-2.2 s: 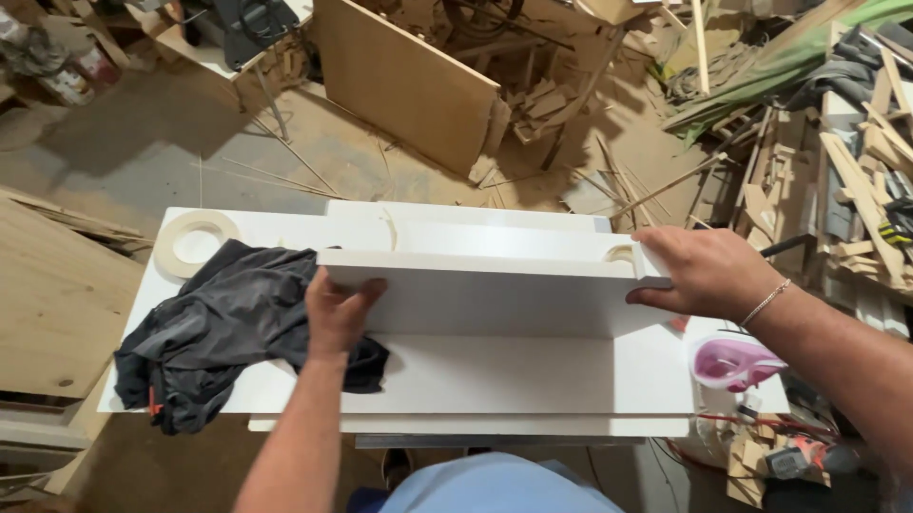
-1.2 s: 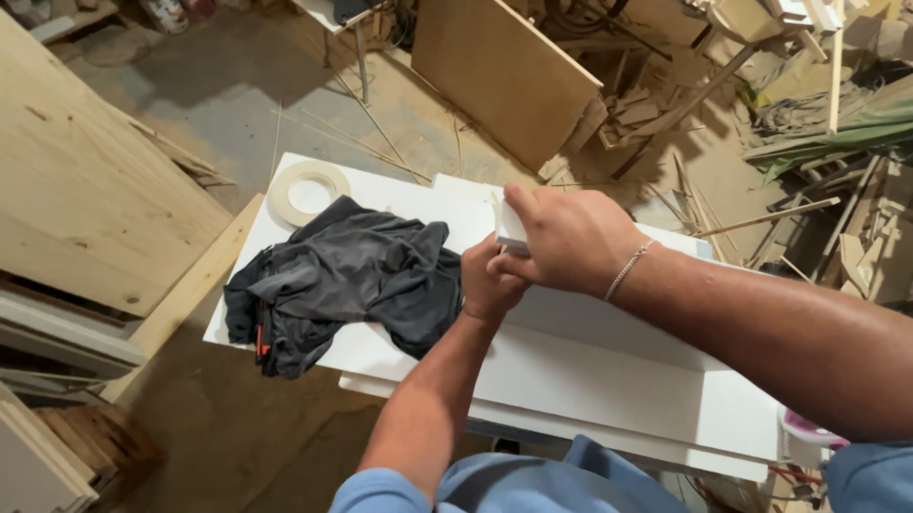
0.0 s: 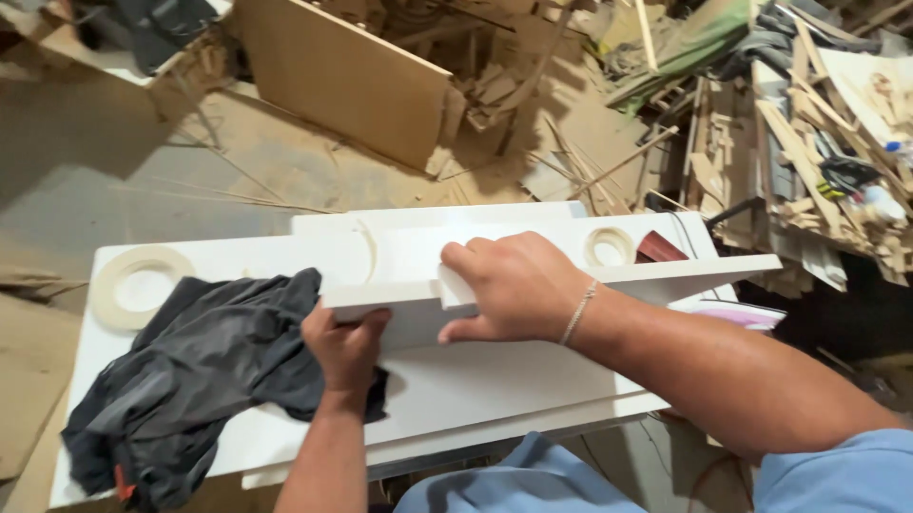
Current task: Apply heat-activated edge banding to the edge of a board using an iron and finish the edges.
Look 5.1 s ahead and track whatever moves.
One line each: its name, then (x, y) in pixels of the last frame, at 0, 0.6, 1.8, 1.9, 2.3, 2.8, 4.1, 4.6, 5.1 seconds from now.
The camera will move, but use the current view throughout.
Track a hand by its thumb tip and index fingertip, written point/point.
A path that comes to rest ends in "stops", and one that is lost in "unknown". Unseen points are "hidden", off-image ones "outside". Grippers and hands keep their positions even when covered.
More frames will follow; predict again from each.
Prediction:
white wood-grain board: (549, 306) (516, 308) (521, 302) (519, 303) (524, 311) (530, 307) (540, 310) (550, 308) (539, 306)
small white wooden block: (456, 288) (651, 263) (619, 269) (587, 274) (460, 288) (332, 304) (328, 293) (369, 294) (478, 279)
right hand: (441, 337)/(449, 260) (637, 308)/(648, 245) (599, 306)/(610, 244) (569, 312)/(579, 248) (446, 334)/(456, 260) (331, 351)/(337, 279) (344, 332)/(317, 263) (362, 332)/(351, 261) (469, 306)/(465, 245)

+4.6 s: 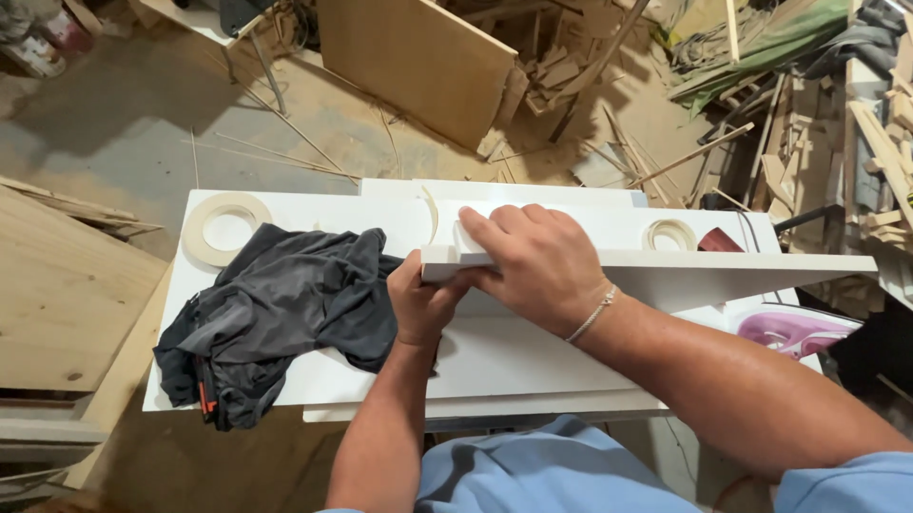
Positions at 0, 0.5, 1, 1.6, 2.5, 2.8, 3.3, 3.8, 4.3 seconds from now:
white wood-grain board: (635, 282) (623, 279) (601, 283) (587, 285) (570, 285) (567, 290) (566, 293) (561, 289) (600, 288)
small white wooden block: (472, 244) (575, 242) (675, 245) (780, 248) (838, 257) (815, 276) (824, 275) (761, 263) (601, 259)
left hand: (472, 265)/(438, 281) (482, 271)/(443, 271) (452, 273)/(425, 286) (460, 268)/(442, 255) (440, 271)/(425, 275) (451, 272)/(432, 292) (436, 271)/(423, 301) (452, 284)/(422, 291) (480, 275)/(439, 284)
right hand: (460, 280)/(461, 210) (561, 268)/(567, 208) (657, 267)/(667, 214) (748, 271)/(775, 223) (827, 278)/(837, 256) (802, 305)/(794, 256) (812, 306)/(804, 259) (743, 295)/(739, 234) (588, 292)/(587, 228)

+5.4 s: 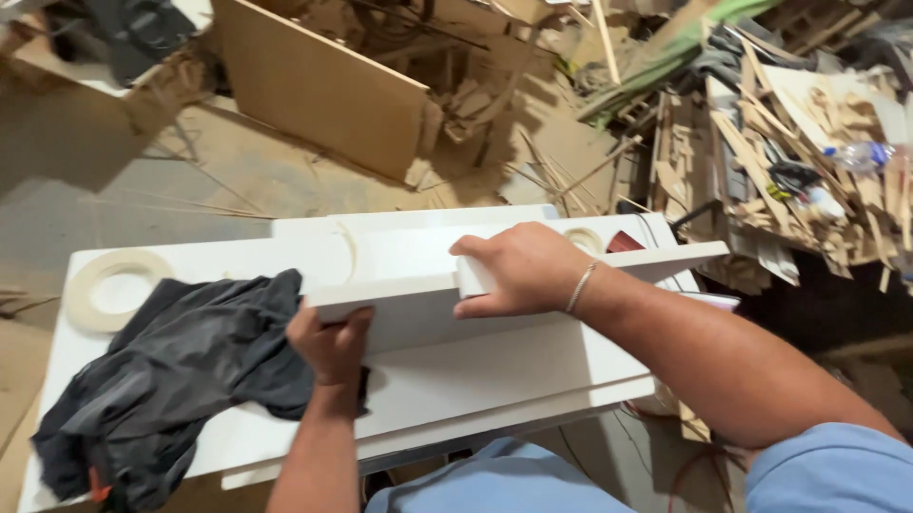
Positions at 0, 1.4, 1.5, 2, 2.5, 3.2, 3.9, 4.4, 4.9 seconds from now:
white wood-grain board: (499, 299) (458, 305) (453, 303) (472, 303) (469, 303) (507, 295) (482, 298) (480, 299) (492, 302)
small white wooden block: (472, 276) (621, 211) (567, 211) hidden hidden (608, 247) outside (682, 343) (752, 357)
left hand: (376, 312)/(337, 317) (366, 318)/(332, 314) (367, 312)/(331, 322) (373, 311)/(336, 315) (347, 297)/(334, 319) (380, 301)/(341, 307) (337, 294)/(316, 293) (341, 317)/(324, 307) (351, 336)/(328, 338)
right hand: (460, 311)/(461, 252) (606, 287)/(589, 237) (569, 285)/(556, 235) (350, 316)/(351, 256) (286, 327)/(306, 261) (572, 281)/(567, 233) (753, 243)/(748, 215) (608, 341)/(620, 320) (602, 312)/(626, 311)

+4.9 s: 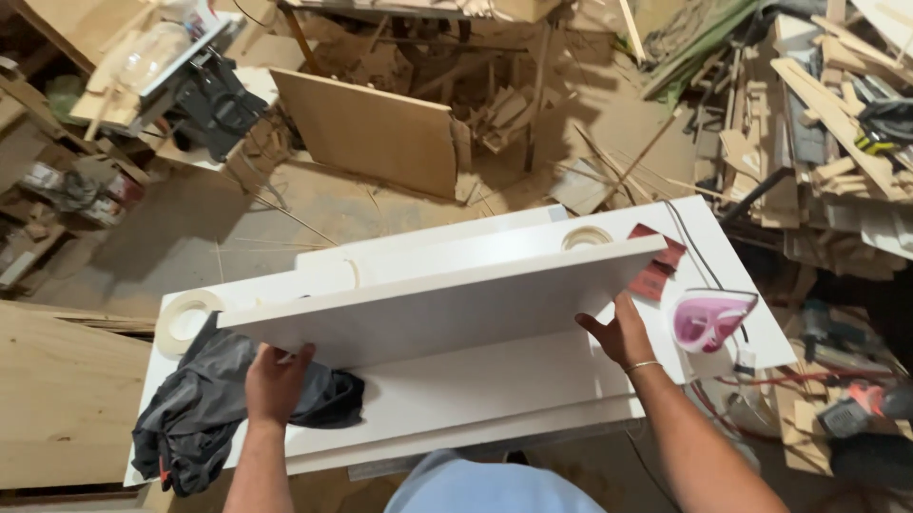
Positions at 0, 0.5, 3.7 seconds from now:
white wood-grain board: (445, 313) (470, 310) (479, 330)
left hand: (308, 351)/(292, 353) (311, 347)/(306, 348) (230, 352)/(247, 327)
right hand: (579, 316)/(610, 314) (610, 313)/(625, 301) (720, 344)/(718, 325)

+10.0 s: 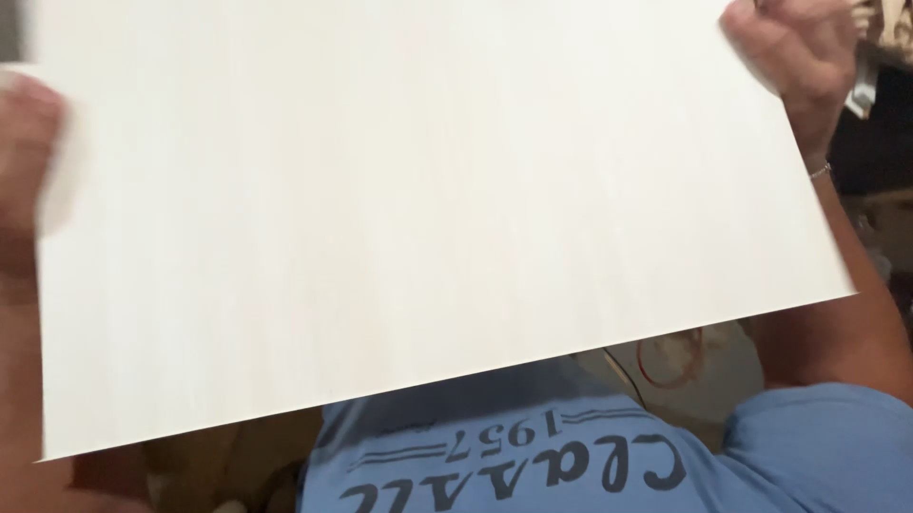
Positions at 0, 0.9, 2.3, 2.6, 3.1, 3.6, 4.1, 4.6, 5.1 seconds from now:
white wood-grain board: (414, 164) (426, 182) (439, 226) (373, 228) (424, 197) (450, 186) (456, 190) (447, 189) (476, 177)
left hand: (73, 120)/(63, 111) (235, 193)/(250, 219) (261, 232)/(283, 264) (199, 259)/(226, 289) (256, 223)/(273, 240) (280, 216)/(296, 240) (289, 214)/(285, 251) (304, 210)/(310, 232) (320, 187)/(317, 221)
right hand: (732, 31)/(735, 18) (599, 116)/(591, 134) (569, 160)/(579, 181) (518, 146)/(523, 162) (558, 121)/(565, 142) (562, 108)/(578, 126) (565, 109)/(580, 129) (580, 111)/(590, 130) (599, 109)/(609, 131)

